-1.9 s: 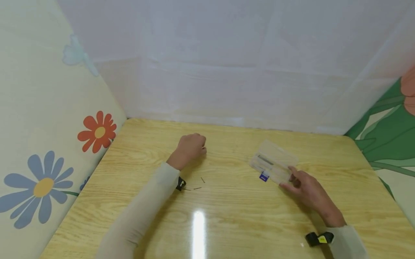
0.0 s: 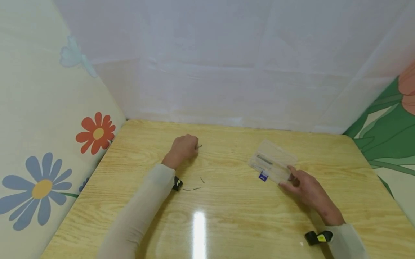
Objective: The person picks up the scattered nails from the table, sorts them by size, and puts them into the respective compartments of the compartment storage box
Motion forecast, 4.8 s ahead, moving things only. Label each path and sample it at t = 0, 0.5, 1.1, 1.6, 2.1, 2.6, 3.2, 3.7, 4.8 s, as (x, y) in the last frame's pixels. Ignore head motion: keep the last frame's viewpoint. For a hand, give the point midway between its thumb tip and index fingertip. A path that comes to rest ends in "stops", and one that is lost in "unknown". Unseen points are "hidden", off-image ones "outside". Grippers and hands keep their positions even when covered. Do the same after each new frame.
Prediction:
medium dark nail: (199, 147) (218, 152) (248, 157) (261, 160) (259, 166) stops
left hand: (186, 150) (205, 153) (233, 156) (248, 159) (242, 160) (222, 165) (202, 177) (182, 186) (175, 190)

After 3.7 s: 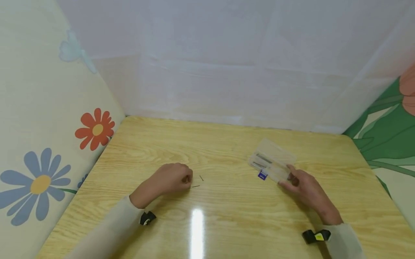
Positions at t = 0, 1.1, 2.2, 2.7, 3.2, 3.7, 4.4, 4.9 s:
short dark nail: hidden (187, 187) (197, 182) (223, 178) hidden hidden (278, 175) (278, 175)
left hand: (181, 183) (174, 188) (184, 182) (210, 176) (237, 169) (261, 169) (261, 168) (231, 169)

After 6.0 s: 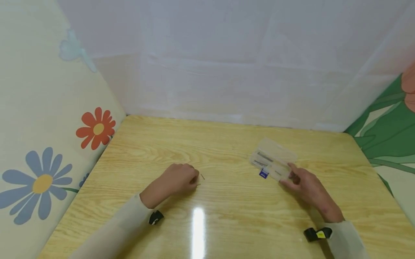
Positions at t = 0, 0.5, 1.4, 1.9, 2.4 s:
short dark nail: (198, 184) (197, 185) (226, 178) (242, 175) (269, 173)
left hand: (184, 182) (183, 183) (198, 181) (229, 173) (255, 172)

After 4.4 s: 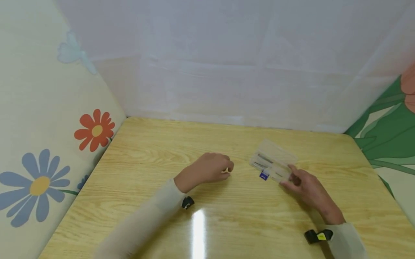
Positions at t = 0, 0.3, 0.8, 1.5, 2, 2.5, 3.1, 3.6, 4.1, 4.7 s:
short dark nail: hidden hidden (202, 179) hidden hidden (209, 179) (230, 178) (255, 176) (276, 174) hidden
left hand: (222, 174) (206, 174) (193, 176) (193, 179) (192, 178) (196, 177) (217, 176) (243, 175) (263, 172) (272, 172)

